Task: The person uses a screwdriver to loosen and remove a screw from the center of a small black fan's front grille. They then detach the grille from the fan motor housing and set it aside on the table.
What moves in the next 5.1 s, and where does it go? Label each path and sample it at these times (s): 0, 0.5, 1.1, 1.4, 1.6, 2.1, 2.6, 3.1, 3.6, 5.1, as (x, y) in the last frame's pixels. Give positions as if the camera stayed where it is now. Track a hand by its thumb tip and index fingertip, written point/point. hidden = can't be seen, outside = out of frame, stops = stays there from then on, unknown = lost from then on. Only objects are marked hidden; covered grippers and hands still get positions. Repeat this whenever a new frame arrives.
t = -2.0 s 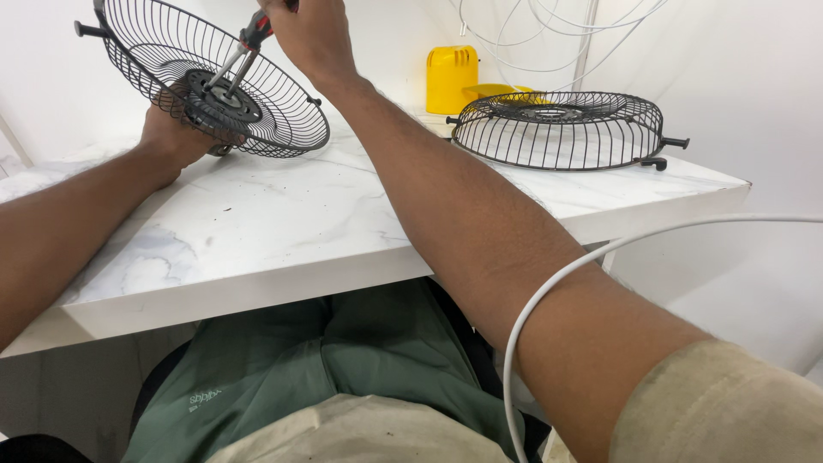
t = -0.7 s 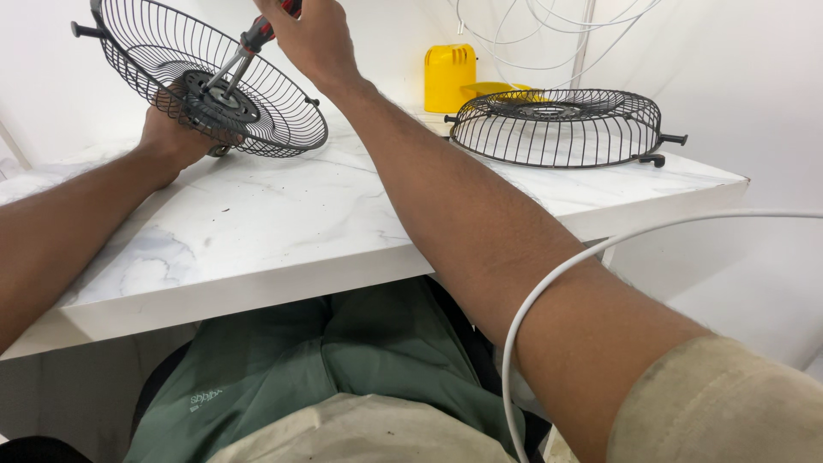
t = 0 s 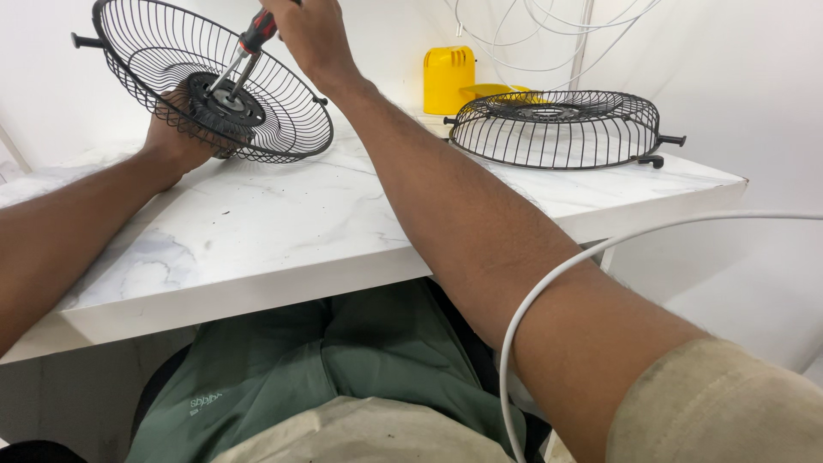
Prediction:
left hand: (250, 138)/(234, 110) (249, 137)/(234, 115) (237, 140)/(212, 110) (240, 140)/(211, 107) (240, 139)/(209, 107) (239, 142)/(207, 104) (242, 140)/(215, 105) (240, 146)/(207, 107) (241, 142)/(213, 106) (244, 138)/(214, 107)
right hand: outside/(267, 14) (247, 1)/(273, 28) (272, 3)/(289, 26) outside/(259, 13) (268, 5)/(275, 15) (259, 2)/(269, 23) outside/(248, 16) (245, 1)/(251, 17) (243, 5)/(252, 28) (262, 10)/(267, 28)

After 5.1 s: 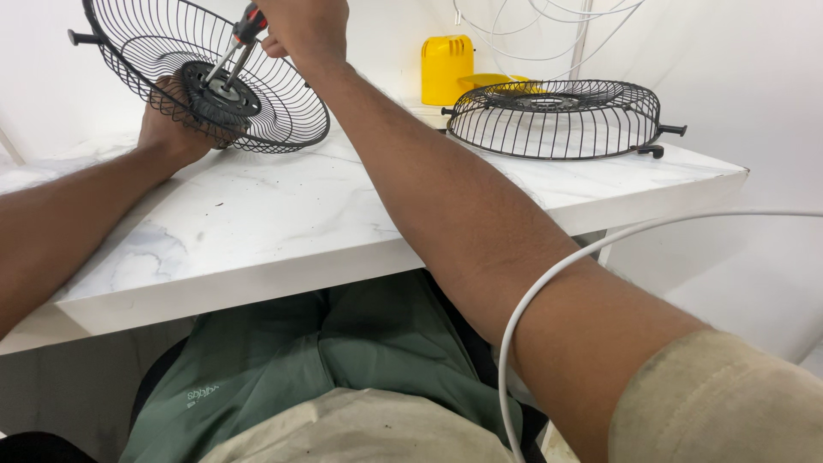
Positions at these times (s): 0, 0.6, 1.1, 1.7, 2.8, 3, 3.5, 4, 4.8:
red and black screwdriver: (244, 31) (299, 52) (291, 53) (291, 53) (302, 59) (299, 57) (294, 56) (294, 54) (301, 57)
right hand: outside/(265, 17) outside/(337, 19) outside/(326, 25) outside/(318, 16) (314, 18)/(336, 14) (318, 15)/(333, 4) (310, 17)/outside (312, 6)/(324, 8) (309, 20)/(332, 14)

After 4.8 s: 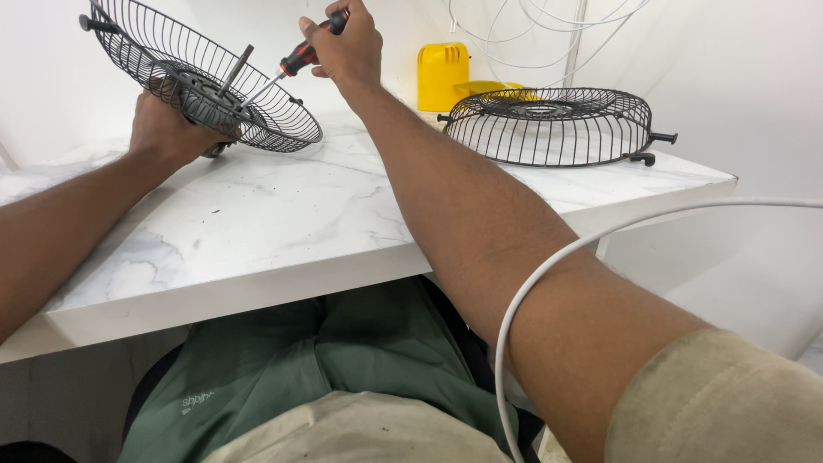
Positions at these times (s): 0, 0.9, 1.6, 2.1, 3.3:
black wire fan grille with attached motor: (211, 100) (207, 100) (207, 101) (180, 96) (209, 95)
red and black screwdriver: (297, 59) (297, 72) (360, 91) (372, 116) (375, 123)
left hand: (235, 135)/(212, 114) (232, 133)/(213, 115) (239, 138)/(206, 114) (214, 117)/(189, 106) (235, 104)/(225, 94)
right hand: (305, 22)/(328, 16) (298, 23)/(334, 46) (370, 77)/(379, 85) (373, 105)/(384, 103) (287, 146)/(274, 117)

